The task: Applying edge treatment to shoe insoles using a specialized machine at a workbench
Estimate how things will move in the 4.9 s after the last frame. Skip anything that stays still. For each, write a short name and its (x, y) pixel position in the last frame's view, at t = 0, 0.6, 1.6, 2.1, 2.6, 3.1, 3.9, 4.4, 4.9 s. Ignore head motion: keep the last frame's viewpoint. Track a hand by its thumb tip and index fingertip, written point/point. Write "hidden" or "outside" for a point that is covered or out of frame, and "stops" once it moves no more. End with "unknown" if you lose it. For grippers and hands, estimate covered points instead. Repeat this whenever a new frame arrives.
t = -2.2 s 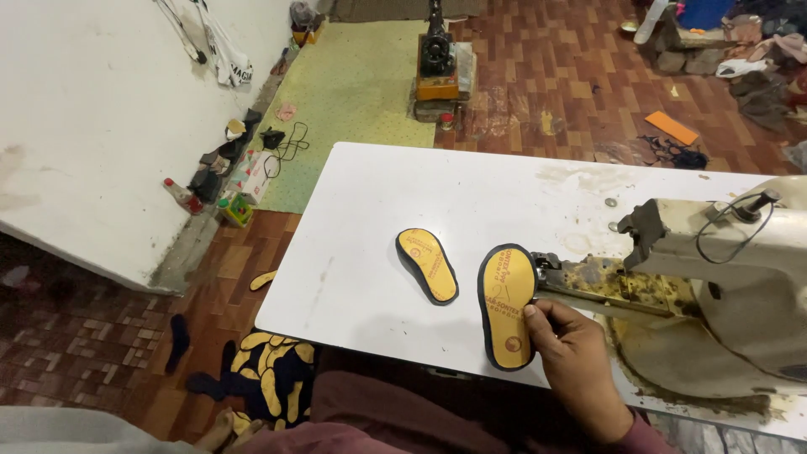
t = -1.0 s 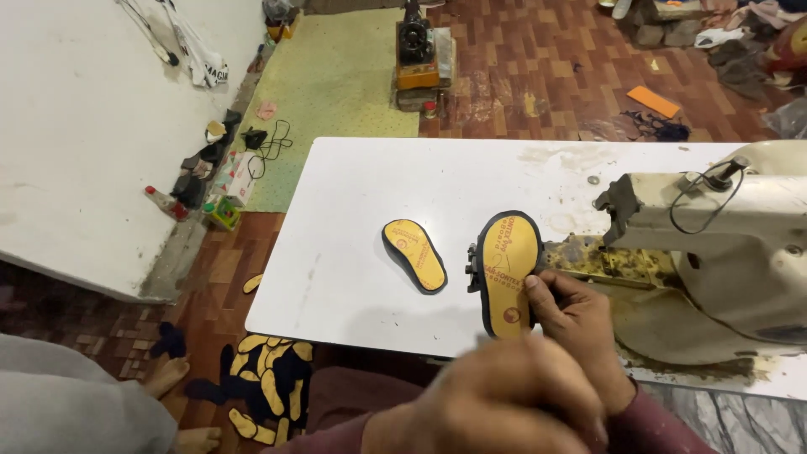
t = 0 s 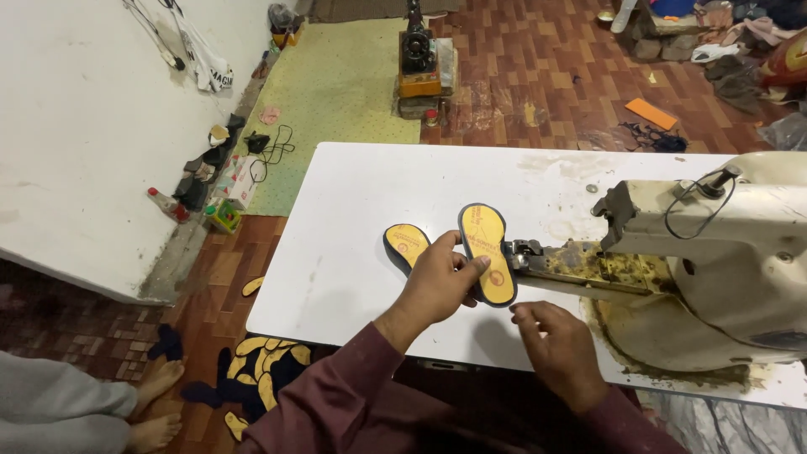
yellow insole with dark edging: (487, 255) (500, 253) (504, 251) (502, 240) (497, 231) (480, 226) (483, 247) (486, 257) (489, 264)
left hand: (487, 258)/(472, 241) (500, 255)/(488, 242) (505, 254)/(481, 232) (505, 246)/(486, 246) (498, 238)/(475, 244) (495, 241)/(468, 242) (498, 250)/(494, 231) (501, 253)/(506, 246) (500, 250)/(500, 244)
right hand: (521, 312)/(513, 313) (516, 325)/(523, 307) (517, 325)/(522, 310) (519, 325)/(522, 306) (517, 326)/(522, 307) (515, 324)/(522, 307) (515, 325)/(523, 307) (514, 325)/(522, 306) (505, 327)/(522, 293)

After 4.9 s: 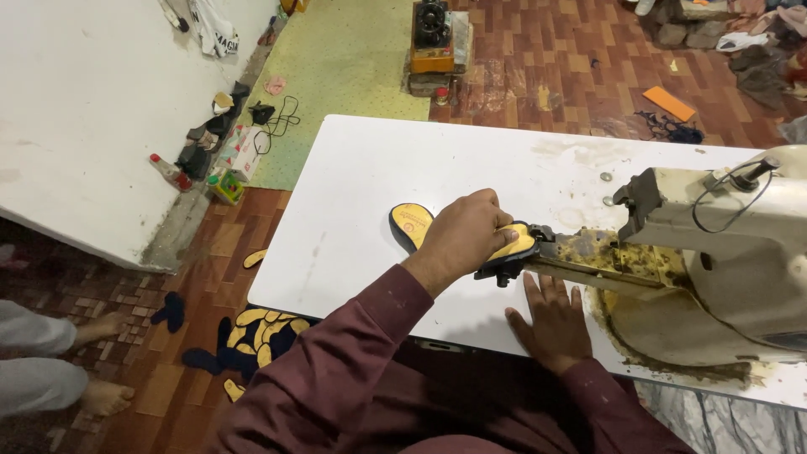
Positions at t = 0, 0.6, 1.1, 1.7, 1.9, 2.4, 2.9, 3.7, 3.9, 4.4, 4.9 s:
yellow insole with dark edging: (499, 246) (497, 271) (516, 252) (505, 225) (494, 219) (481, 221) (500, 225) (505, 243) (500, 264) (523, 249) (486, 204)
left hand: (512, 232)/(512, 227) (514, 251)/(497, 248) (514, 265)/(495, 235) (508, 232)/(488, 219) (504, 227)/(477, 224) (503, 231)/(430, 210) (518, 228)/(520, 210) (511, 225)/(501, 219) (512, 233)/(499, 231) (513, 234)/(490, 242) (471, 200)/(471, 186)

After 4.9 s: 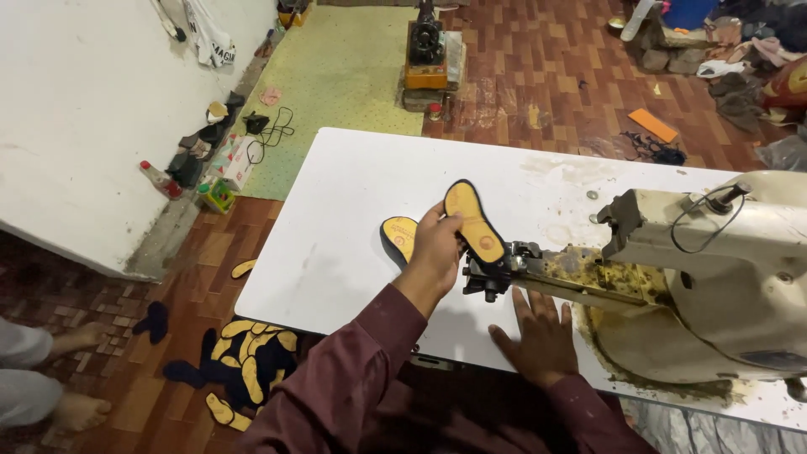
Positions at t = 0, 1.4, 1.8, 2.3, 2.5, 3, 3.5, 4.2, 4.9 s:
yellow insole with dark edging: (474, 222) (355, 267) stops
yellow insole with dark edging: (400, 238) (410, 238) (467, 353) (480, 300) (492, 321) (500, 308) (505, 307) (511, 306) (493, 271)
left hand: (460, 218)/(460, 203) (414, 261)/(389, 234) (444, 311)/(466, 310) (475, 303)/(478, 285) (488, 318)/(491, 300) (496, 325)/(486, 305) (507, 323)/(498, 289) (510, 323)/(505, 288) (487, 268)/(470, 243)
right hand: (491, 329)/(517, 290) (497, 328)/(512, 303) (480, 317)/(448, 306) (509, 308)/(483, 311) (513, 312)/(476, 309) (518, 302)/(506, 310) (515, 317)/(529, 295) (520, 316)/(533, 294) (530, 321)/(513, 306)

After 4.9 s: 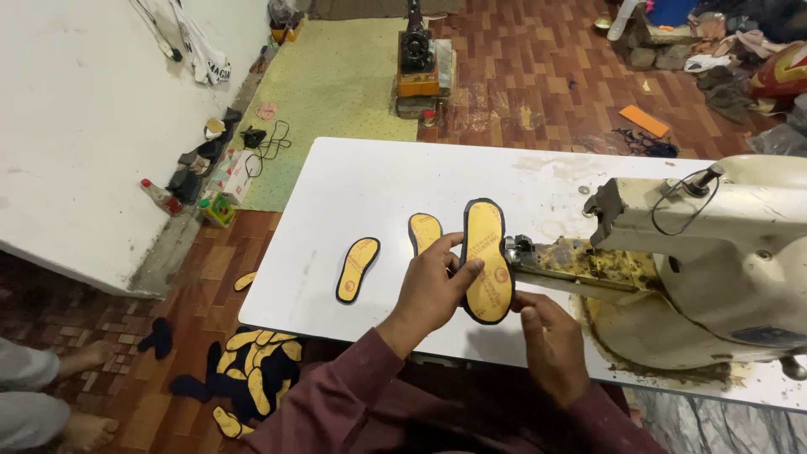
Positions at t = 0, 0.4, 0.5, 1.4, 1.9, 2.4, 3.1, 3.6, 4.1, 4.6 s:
yellow insole with dark edging: (487, 261) (500, 260) (499, 259) (495, 248) (491, 236) (485, 227) (455, 239) (469, 244) stops
left hand: (481, 261)/(465, 239) (496, 259)/(484, 233) (496, 258)/(484, 233) (495, 242)/(481, 236) (496, 234)/(479, 229) (492, 227)/(474, 224) (469, 238)/(467, 239) (476, 238)/(442, 204) (497, 241)/(491, 229) (498, 239)/(491, 231)
right hand: (526, 310)/(510, 298) (498, 325)/(508, 299) stops

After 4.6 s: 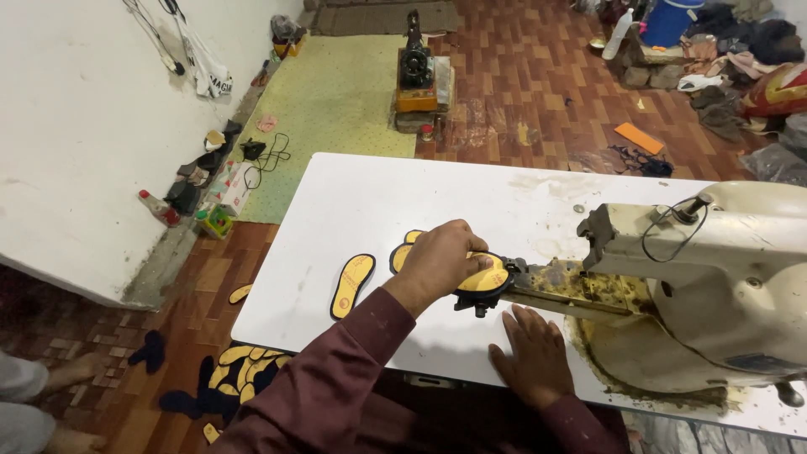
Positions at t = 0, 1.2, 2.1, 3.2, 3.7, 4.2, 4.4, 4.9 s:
yellow insole with dark edging: (464, 270) (482, 310) (481, 268) (452, 255) (452, 262) (450, 262) (452, 273) (491, 313)
left hand: (492, 260)/(485, 251) (487, 284)/(464, 294) (489, 266)/(466, 258) (468, 261)/(456, 273) (495, 256)/(487, 242) (496, 256)/(496, 260) (494, 253)/(489, 263) (496, 279)/(464, 292)

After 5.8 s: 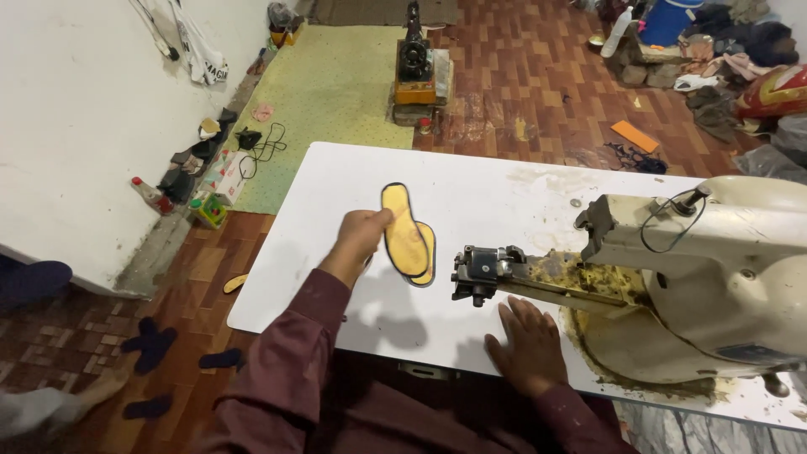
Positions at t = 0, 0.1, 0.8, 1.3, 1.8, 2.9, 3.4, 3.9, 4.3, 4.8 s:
yellow insole with dark edging: (403, 231) (374, 246) (354, 251) stops
yellow insole with dark edging: (425, 255) (425, 255) (388, 286) (422, 301) (465, 304) (471, 279) (495, 268) (489, 264) (486, 256) (482, 249)
left hand: (392, 219)/(369, 228) (372, 230)/(343, 219) (389, 263)/(379, 280) (441, 286)/(442, 272) (472, 290)/(476, 268) (471, 263)/(460, 247) (490, 267)/(477, 247) (490, 264)/(481, 247) (489, 258)/(478, 249) (486, 252)/(474, 248)
right hand: (490, 340)/(501, 308) (490, 340)/(502, 309) (484, 347)/(476, 331) (455, 303)/(444, 292) (493, 292)/(468, 294) (511, 320)/(515, 326) (489, 329)/(508, 311) (492, 334)/(508, 306) stops

